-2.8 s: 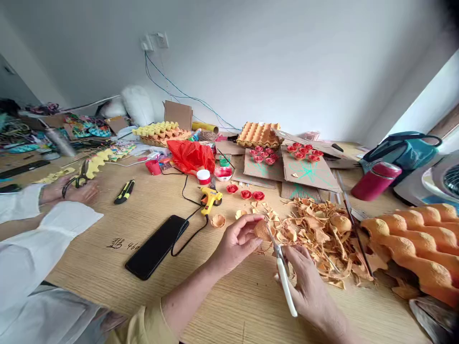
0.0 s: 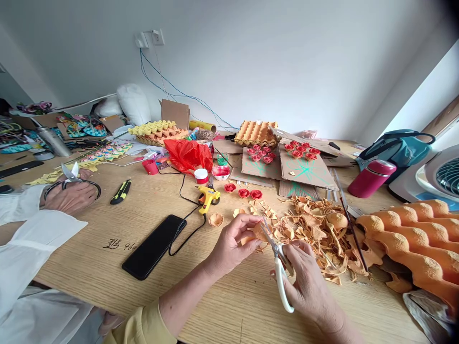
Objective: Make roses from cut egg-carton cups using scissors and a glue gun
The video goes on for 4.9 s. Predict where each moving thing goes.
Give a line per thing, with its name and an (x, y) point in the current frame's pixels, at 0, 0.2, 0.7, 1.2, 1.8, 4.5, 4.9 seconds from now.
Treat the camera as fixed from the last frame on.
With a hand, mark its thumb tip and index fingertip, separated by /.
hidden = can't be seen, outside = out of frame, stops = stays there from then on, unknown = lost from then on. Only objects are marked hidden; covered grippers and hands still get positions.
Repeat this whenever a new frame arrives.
white-handled scissors: (278, 256) (279, 256) (278, 254) (280, 253) (323, 242) (316, 276) (314, 276)
orange egg-carton cup: (260, 232) (260, 231) (262, 232) (263, 231) (260, 231) (229, 247) (232, 253)
left hand: (263, 242)/(261, 224) (262, 240)/(260, 223) (262, 242)/(263, 230) (261, 241)/(262, 225) (253, 229)/(266, 219) (224, 279)/(230, 266) (229, 266)/(233, 262)
right hand: (274, 267)/(283, 272) (274, 268)/(287, 277) (272, 267)/(284, 271) (276, 261)/(287, 274) (322, 250)/(301, 256) (309, 282)/(320, 297) (308, 283)/(318, 297)

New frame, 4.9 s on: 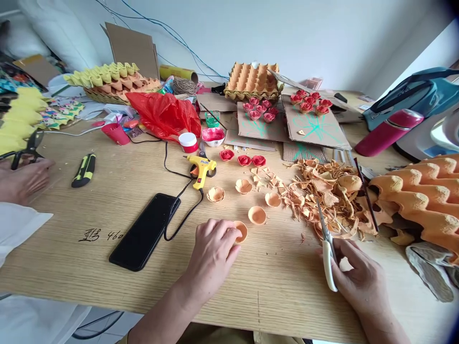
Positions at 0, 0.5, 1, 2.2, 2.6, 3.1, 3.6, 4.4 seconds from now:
white-handled scissors: (328, 244) (313, 256) (287, 265) (284, 268) (286, 271) (288, 273) (289, 277) (291, 271)
orange egg-carton cup: (239, 232) (256, 250) (256, 251) (257, 257) (256, 257) (258, 260) (254, 264) (246, 260)
left hand: (236, 243)/(241, 241) (255, 252)/(251, 251) (262, 254)/(258, 250) (267, 263)/(256, 265) (271, 269)/(257, 265) (274, 273)/(259, 268) (272, 279)/(255, 270) (269, 273)/(255, 266)
right hand: (321, 251)/(332, 263) (307, 263)/(312, 269) (291, 276)/(295, 278) (287, 286)/(290, 281) (288, 289)/(294, 286) (291, 288)/(293, 279) (292, 293)/(306, 297) (296, 283)/(305, 285)

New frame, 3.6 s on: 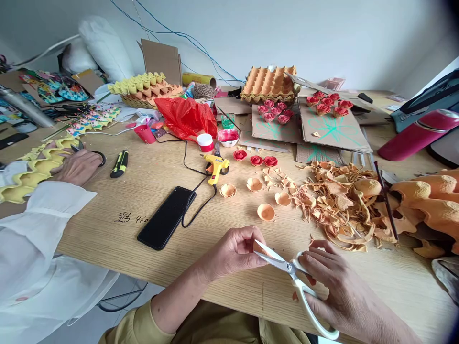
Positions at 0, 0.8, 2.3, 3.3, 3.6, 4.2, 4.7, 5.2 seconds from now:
white-handled scissors: (293, 270) (296, 266) (320, 257) (293, 253) (290, 258) (287, 260) (316, 247) (309, 212)
orange egg-carton cup: (260, 249) (253, 248) (249, 227) (255, 234) (255, 235) (254, 238) (253, 234) (250, 230)
left hand: (275, 265)/(260, 257) (273, 262)/(261, 255) (253, 237)/(252, 216) (260, 244)/(257, 225) (261, 247)/(255, 227) (262, 249)/(254, 229) (257, 243)/(253, 224) (253, 239)/(252, 220)
right hand: (296, 285)/(309, 290) (300, 278)/(309, 280) (322, 278)/(324, 270) (292, 269)/(301, 278) (287, 276)/(293, 277) (283, 275)/(296, 286) (313, 263)/(323, 271) (305, 214)/(320, 226)

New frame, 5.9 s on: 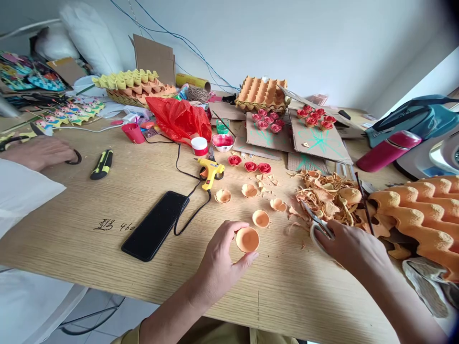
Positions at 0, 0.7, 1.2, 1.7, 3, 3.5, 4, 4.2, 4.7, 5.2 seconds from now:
white-handled scissors: (316, 224) (321, 257) (357, 232) hidden (308, 227) (313, 225) (295, 239) (286, 247) (274, 244) (271, 247)
orange egg-carton cup: (247, 240) (247, 238) (244, 236) (243, 234) (242, 219) (243, 219) (248, 230) (248, 233) stops
left hand: (249, 249)/(250, 229) (249, 246)/(249, 229) (247, 244)/(246, 226) (243, 244)/(247, 224) (236, 227)/(247, 207) (234, 226)/(241, 223) (247, 230)/(245, 232) (250, 230)/(244, 234) (257, 243)/(252, 238) (256, 248)/(250, 242)
right hand: (314, 228)/(327, 239) (318, 263)/(334, 275) (353, 243)/(355, 254) unknown

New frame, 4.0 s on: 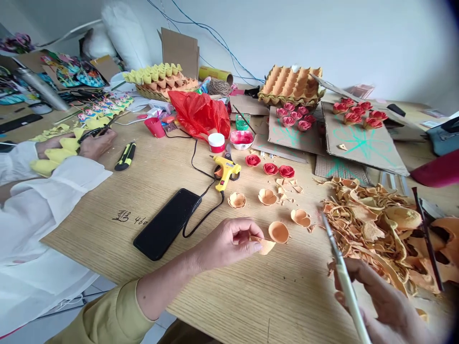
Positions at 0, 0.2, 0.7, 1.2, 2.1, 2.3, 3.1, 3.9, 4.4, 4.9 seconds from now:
white-handled scissors: (320, 264) (309, 272) (293, 267) (289, 269) (291, 271) stops
orange egg-carton cup: (264, 246) (263, 252) (262, 251) (260, 250) (259, 251) (259, 251) (260, 253) (256, 251) (251, 251) (250, 252)
left hand: (262, 246)/(260, 248) (267, 250)/(259, 251) (274, 268)/(268, 259) (272, 271)/(265, 262) (271, 266)/(260, 263) (268, 266)/(262, 263) (265, 267)/(262, 262) (263, 266)/(265, 256) (262, 270)/(266, 258) (262, 271)/(263, 260)

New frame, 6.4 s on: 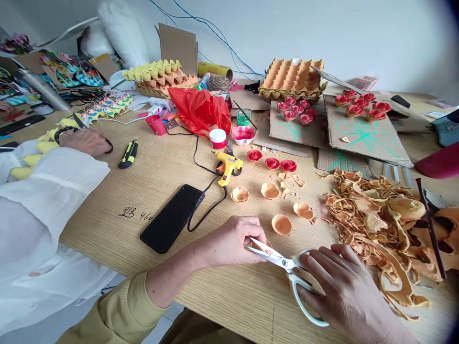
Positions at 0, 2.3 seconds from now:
orange egg-carton cup: (257, 247) (254, 229)
left hand: (264, 259)/(263, 256) (256, 243)/(261, 222)

